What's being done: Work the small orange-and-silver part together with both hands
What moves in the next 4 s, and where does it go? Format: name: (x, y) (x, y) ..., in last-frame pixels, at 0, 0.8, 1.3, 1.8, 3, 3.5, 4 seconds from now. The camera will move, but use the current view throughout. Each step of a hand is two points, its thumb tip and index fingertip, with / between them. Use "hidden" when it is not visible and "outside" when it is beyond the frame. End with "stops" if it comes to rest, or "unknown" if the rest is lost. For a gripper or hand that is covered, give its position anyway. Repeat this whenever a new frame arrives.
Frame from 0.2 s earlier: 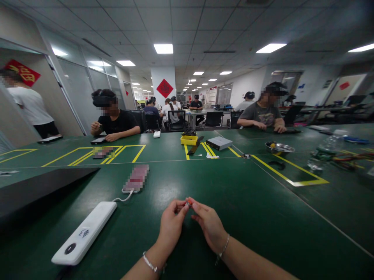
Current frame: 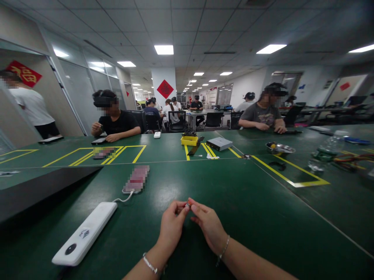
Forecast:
small silver-and-black part: (188, 205) hidden hidden (359, 228) hidden hidden (299, 194)
small orange plastic part: (191, 201) hidden hidden (350, 223) stops
left hand: (188, 207)/(188, 206) (184, 207)/(186, 206) (185, 209)/(187, 209) (185, 212)/(188, 206) (190, 224)/(192, 206) stops

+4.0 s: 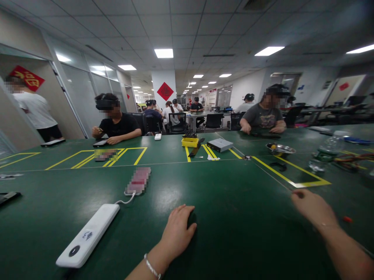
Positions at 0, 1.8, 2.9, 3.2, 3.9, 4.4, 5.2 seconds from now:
small silver-and-black part: (301, 194) (187, 208) (188, 207) (190, 208) (193, 208) (190, 207) (218, 193)
small orange plastic part: (348, 220) hidden (196, 208) (195, 206) (195, 204) (193, 204) (217, 189)
left hand: (193, 225)/(194, 209) (183, 205)/(187, 207) (186, 206)/(189, 206) (189, 209)/(189, 206) (193, 212)/(193, 209) (190, 209)/(191, 207) (186, 208)/(186, 205)
right hand: (293, 194)/(291, 195) (307, 199)/(310, 208) (197, 209)/(195, 207) (195, 210)/(196, 206) (195, 209)/(193, 204) (196, 206)/(189, 202) (220, 189)/(219, 187)

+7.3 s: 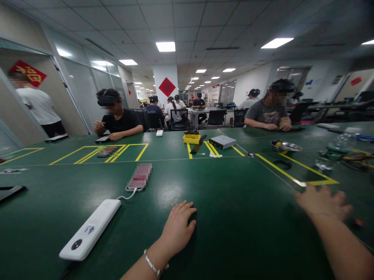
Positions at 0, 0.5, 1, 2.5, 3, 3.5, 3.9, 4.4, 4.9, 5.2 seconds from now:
small silver-and-black part: hidden hidden hidden (183, 200) (187, 201) (188, 205) (189, 208) (192, 212) stops
small orange plastic part: (358, 222) hidden hidden hidden (213, 197) (209, 201) (206, 204) (203, 207) (199, 207) (198, 206)
left hand: (193, 222)/(198, 210) (193, 223)/(198, 211) (194, 222)/(198, 212) (185, 201)/(183, 199) (188, 204)/(186, 199) (190, 209)/(189, 202) (191, 212)/(191, 205) (194, 217)/(195, 212) (194, 213)/(195, 212) (194, 212)/(194, 212)

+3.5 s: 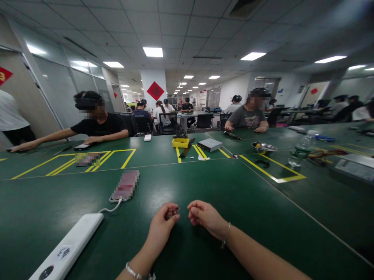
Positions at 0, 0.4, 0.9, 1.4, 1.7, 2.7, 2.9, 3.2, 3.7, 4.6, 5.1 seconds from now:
small silver-and-black part: (176, 212) (177, 214) (181, 218) (182, 217) (181, 217) (194, 204) hidden hidden hidden (306, 208) hidden
small orange plastic part: (196, 205) (193, 209) (190, 213) (186, 213) (185, 212) (194, 201) (246, 174) hidden hidden (299, 206) (299, 206)
left hand: (179, 216)/(177, 209) (180, 218)/(180, 211) (183, 223)/(184, 217) (183, 219)/(183, 218) (182, 218)/(182, 218) (184, 221)/(183, 208) (174, 212)/(176, 211) (173, 211)/(176, 215) (172, 213)/(176, 217) (181, 227)/(186, 214) (183, 229)/(187, 221)
right hand: (190, 210)/(190, 210) (191, 208)/(191, 213) (191, 210)/(189, 211) (187, 213)/(184, 213) (187, 213)/(181, 211) (199, 200)/(197, 197) (247, 180)/(246, 176) (298, 198)/(299, 202) unknown

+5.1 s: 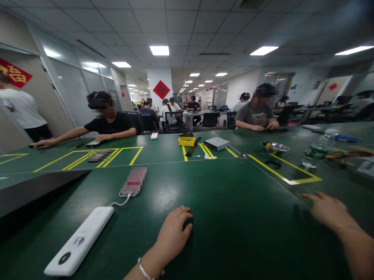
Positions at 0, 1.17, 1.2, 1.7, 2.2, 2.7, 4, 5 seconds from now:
small silver-and-black part: hidden (229, 196) (221, 201) (204, 206) (187, 211) (188, 211) (188, 214) (183, 211)
small orange plastic part: (316, 208) (316, 208) (316, 208) (316, 208) (269, 195) (238, 187) (193, 210) (187, 208)
left hand: (189, 226)/(194, 219) (197, 226)/(196, 227) (197, 225)/(196, 224) (184, 209)/(186, 209) (186, 214)/(184, 208) (187, 211)/(188, 207) (188, 216)/(188, 212) (185, 212)/(185, 210)

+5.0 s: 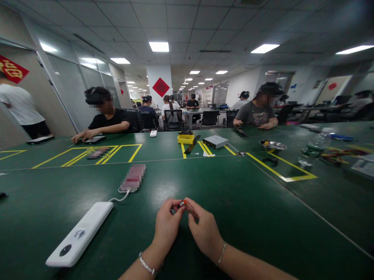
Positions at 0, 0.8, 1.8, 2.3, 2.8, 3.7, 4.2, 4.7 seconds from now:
small silver-and-black part: (181, 205) (181, 209) (188, 210) hidden hidden (319, 208) hidden hidden
small orange plastic part: (185, 202) (184, 207) (192, 210) hidden hidden (314, 206) (308, 203) (303, 202)
left hand: (183, 207)/(183, 205) (183, 210)/(184, 210) (189, 213)/(191, 208) (180, 210)/(181, 200) (182, 216)/(187, 208) (188, 222)/(189, 204) stops
right hand: (190, 216)/(185, 199) (191, 216)/(183, 202) (193, 211)/(186, 208) (273, 185)/(274, 186) (301, 198)/(310, 198) (216, 206)/(210, 194) unknown

